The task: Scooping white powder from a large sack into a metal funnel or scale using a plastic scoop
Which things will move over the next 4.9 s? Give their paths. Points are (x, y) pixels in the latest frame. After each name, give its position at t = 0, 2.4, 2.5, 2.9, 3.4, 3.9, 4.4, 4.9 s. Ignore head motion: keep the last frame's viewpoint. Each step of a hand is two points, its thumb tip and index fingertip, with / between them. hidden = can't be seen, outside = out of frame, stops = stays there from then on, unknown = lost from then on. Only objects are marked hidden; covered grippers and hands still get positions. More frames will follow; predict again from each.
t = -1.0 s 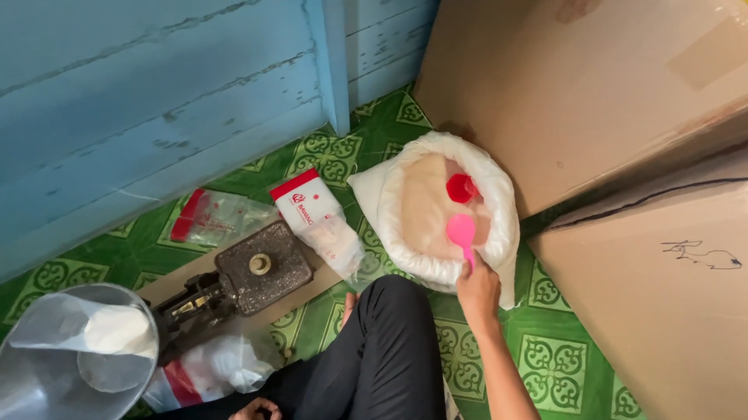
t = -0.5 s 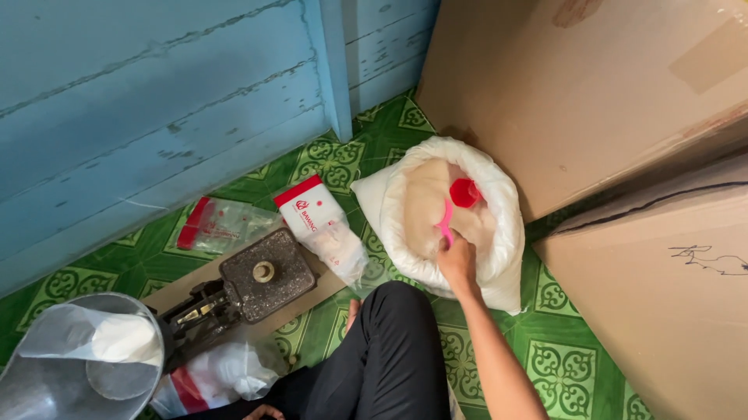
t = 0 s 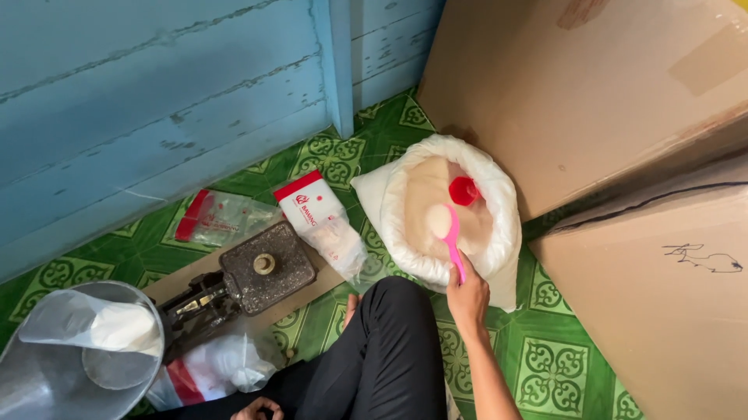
pink plastic scoop: (450, 237) (440, 244) (440, 244) (446, 237) (359, 225) (119, 296) (18, 316) outside
left hand: (280, 415)/(276, 413) (277, 416)/(275, 416) (278, 416)/(275, 415) (275, 413)/(274, 412) outside/(264, 417) outside stops
right hand: (454, 271)/(458, 250) (447, 275)/(452, 262) (448, 275)/(452, 262) (457, 266)/(463, 254) (391, 250)/(399, 232) (155, 304)/(163, 274) (39, 314)/(50, 285) (22, 324)/(24, 298)

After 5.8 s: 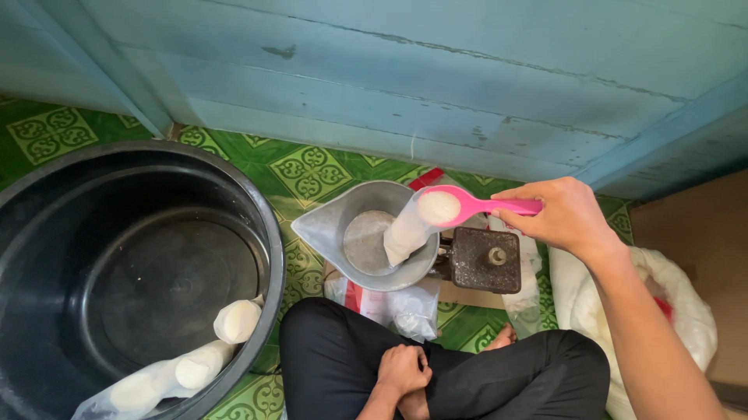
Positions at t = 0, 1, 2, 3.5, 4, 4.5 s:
pink plastic scoop: (471, 205) (467, 205) (460, 216) (664, 376) (637, 345) (647, 350)
left hand: (422, 369)/(419, 370) (423, 370)/(420, 369) (422, 368)/(420, 370) (398, 368)/(387, 377) unknown
right hand: (501, 214)/(503, 195) (500, 211)/(498, 193) (492, 232)/(491, 216) (647, 409)/(660, 391) (627, 363)/(629, 352) (639, 381)/(641, 369)

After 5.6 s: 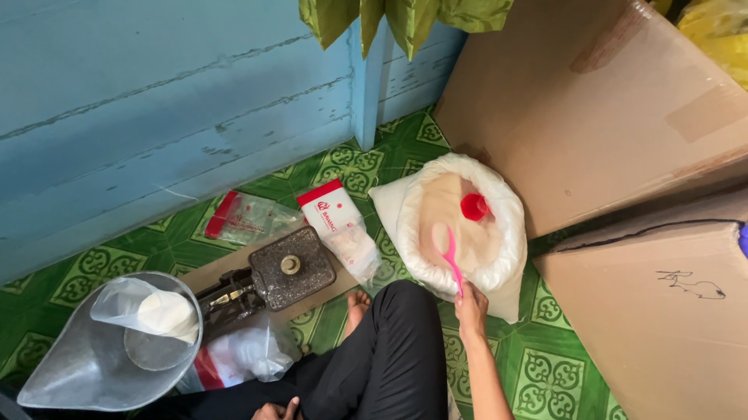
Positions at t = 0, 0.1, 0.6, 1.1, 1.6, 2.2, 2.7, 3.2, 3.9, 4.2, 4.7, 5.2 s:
pink plastic scoop: (451, 255) (448, 256) (454, 251) (459, 254) (468, 254) (314, 272) (168, 279) (137, 276) (112, 313) (111, 320) (112, 316) (109, 314)
left hand: (296, 399)/outside (296, 399)/outside (296, 398)/outside (297, 401)/outside (296, 406)/outside outside outside outside stops
right hand: (465, 282)/(453, 284) (464, 281)/(450, 280) (467, 279)/(459, 283) (468, 283)/(468, 278) (481, 280)/(483, 277) (347, 294)/(355, 285) (196, 275)/(208, 257) (161, 263)/(164, 244) (127, 298)/(137, 279) (123, 308)/(131, 288) (129, 303)/(135, 281) (121, 301)/(129, 277)

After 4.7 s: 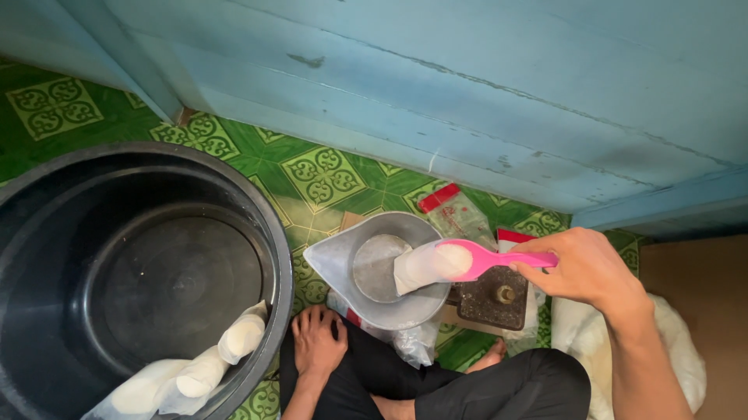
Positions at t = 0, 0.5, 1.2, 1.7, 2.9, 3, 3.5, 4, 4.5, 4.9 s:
pink plastic scoop: (483, 259) (489, 257) (485, 260) (497, 262) (638, 399) (646, 409) (642, 409) (637, 393) (640, 397) (624, 399)
left hand: (338, 323)/(333, 319) (339, 323)/(334, 318) (338, 322)/(333, 317) (338, 321)/(333, 316) (339, 336)/(324, 314) (340, 335)/(323, 314) stops
right hand: (526, 269)/(523, 251) (529, 265)/(529, 248) (518, 275)/(519, 254) (531, 286)/(534, 262) outside outside outside (626, 415)/(631, 405) outside/(635, 419) outside

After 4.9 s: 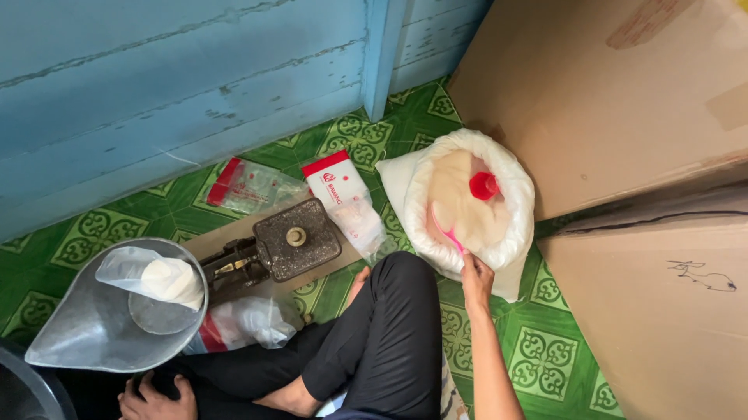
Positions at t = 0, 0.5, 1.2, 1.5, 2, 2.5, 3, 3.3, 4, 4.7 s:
pink plastic scoop: (451, 236) (453, 238) (454, 224) (455, 230) (460, 232) (463, 231) (473, 226) (443, 214) (179, 252) (124, 263)
left hand: (178, 377)/(152, 375) (178, 378)/(152, 375) (178, 378)/(150, 375) (179, 379)/(151, 376) (177, 378)/(149, 375) (179, 376)/(152, 374) (175, 382)/(137, 382) (161, 380)/(135, 380) (135, 388)/(125, 390) (132, 390)/(124, 391)
right hand: (467, 253)/(458, 263) (471, 253)/(462, 268) (459, 244)/(463, 236) (469, 253)/(462, 254) (469, 257)/(474, 249) (470, 258)/(474, 250) (486, 255)/(492, 247) (466, 240)/(474, 229) (214, 254)/(215, 235) (149, 256)/(141, 233)

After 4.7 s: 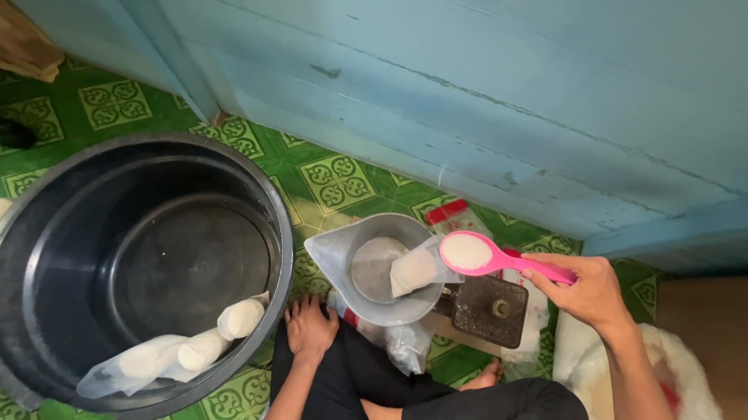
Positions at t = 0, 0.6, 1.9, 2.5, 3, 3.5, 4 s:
pink plastic scoop: (497, 259) (482, 259) (467, 259) (470, 258) (472, 256) (468, 257) (449, 261)
right hand: (531, 274)/(534, 254) (516, 271)/(517, 251) (500, 271)/(498, 250) (505, 272)/(506, 249) (507, 272)/(506, 247) (495, 273)/(494, 251) (472, 271)/(475, 270)

